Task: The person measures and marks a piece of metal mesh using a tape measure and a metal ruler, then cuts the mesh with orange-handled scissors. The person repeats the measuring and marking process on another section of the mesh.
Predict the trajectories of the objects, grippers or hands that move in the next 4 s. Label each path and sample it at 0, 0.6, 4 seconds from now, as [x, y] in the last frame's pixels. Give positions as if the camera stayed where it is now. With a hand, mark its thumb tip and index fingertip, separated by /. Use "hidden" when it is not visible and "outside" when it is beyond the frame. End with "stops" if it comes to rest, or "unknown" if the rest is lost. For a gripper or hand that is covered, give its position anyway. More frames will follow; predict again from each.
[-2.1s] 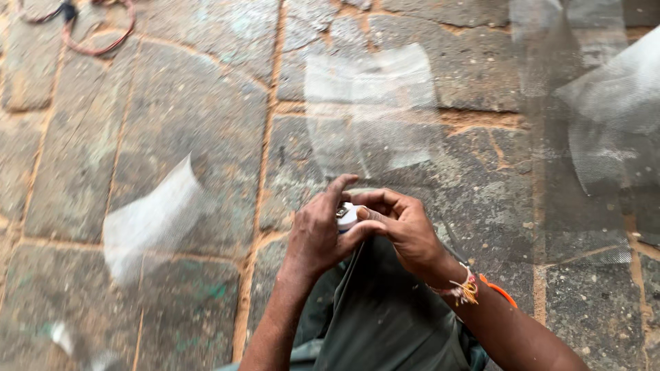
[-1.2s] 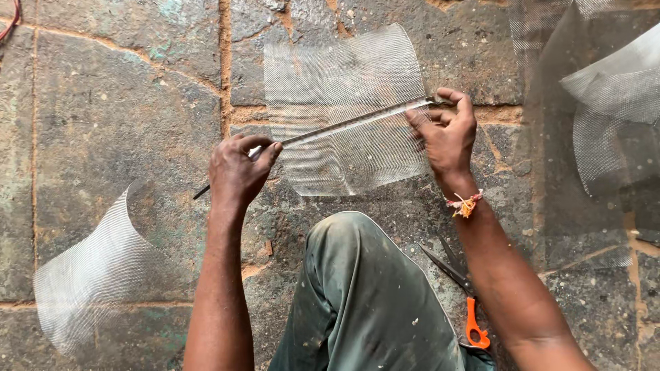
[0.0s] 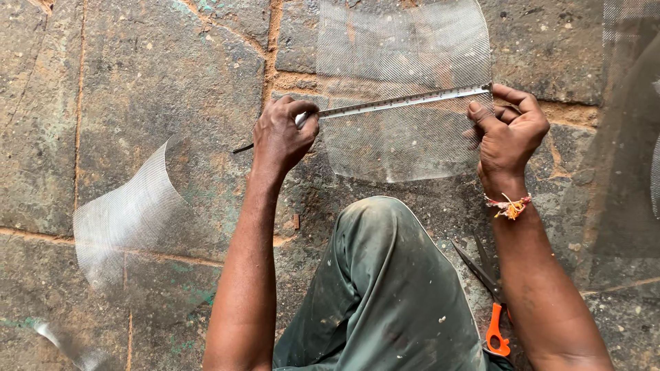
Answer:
small tape measure with black strap: [303, 120] [303, 120] [164, 253]
left hand: [313, 118]/[314, 113] [315, 117]/[317, 114] [145, 240]/[163, 240]
right hand: [475, 103]/[494, 86] [475, 104]/[492, 90] [234, 234]/[238, 217]

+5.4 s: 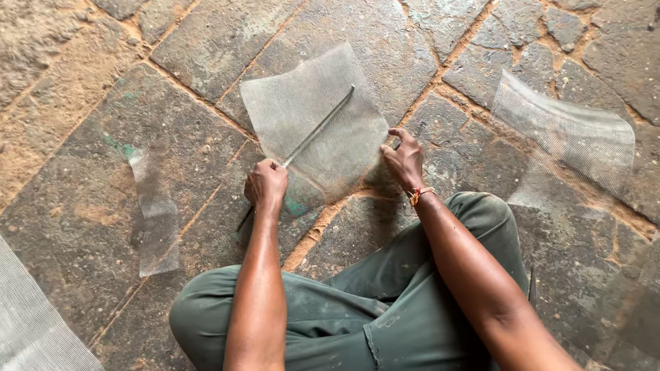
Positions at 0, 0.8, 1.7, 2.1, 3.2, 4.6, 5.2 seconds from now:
left hand: [275, 167]/[279, 174] [273, 161]/[273, 160] [281, 169]/[279, 166] [283, 168]/[282, 165] [285, 169]/[285, 166] stops
right hand: [375, 129]/[386, 114] [328, 166]/[347, 128] [325, 165]/[349, 130] [323, 166]/[348, 131] [320, 165]/[357, 128] [328, 164]/[361, 125] [329, 164]/[363, 125]

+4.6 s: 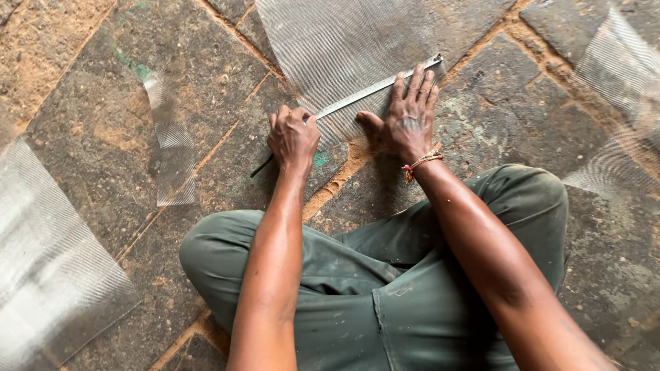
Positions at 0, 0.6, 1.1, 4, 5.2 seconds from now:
small tape measure with black strap: [303, 124] [304, 123] [304, 123] [325, 117] [308, 130]
left hand: [304, 114]/[304, 115] [305, 112]/[306, 113] [303, 114]/[305, 117] [333, 98]/[330, 99] [309, 119]/[311, 119]
right hand: [356, 111]/[402, 68] [358, 111]/[405, 68] [355, 112]/[405, 65] [376, 108]/[420, 65] [357, 112]/[407, 73]

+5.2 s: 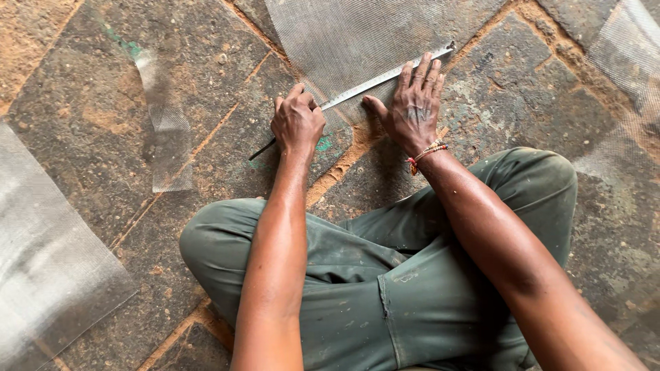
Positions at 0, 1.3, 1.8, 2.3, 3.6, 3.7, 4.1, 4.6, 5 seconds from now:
orange-handled scissors: hidden hidden hidden [546, 334] [398, 172] [392, 168] [385, 170] [398, 155] [397, 158]
left hand: [310, 103]/[313, 103] [310, 107]/[312, 103] [308, 109]/[311, 104] [305, 111]/[307, 112] [313, 113]/[317, 118] stops
right hand: [361, 96]/[412, 55] [366, 104]/[397, 68] [452, 95]/[486, 69] [554, 262]/[565, 247] [358, 114]/[361, 110] [349, 117]/[353, 109] [346, 129]/[351, 124] [348, 132]/[353, 125] [347, 136]/[351, 129]

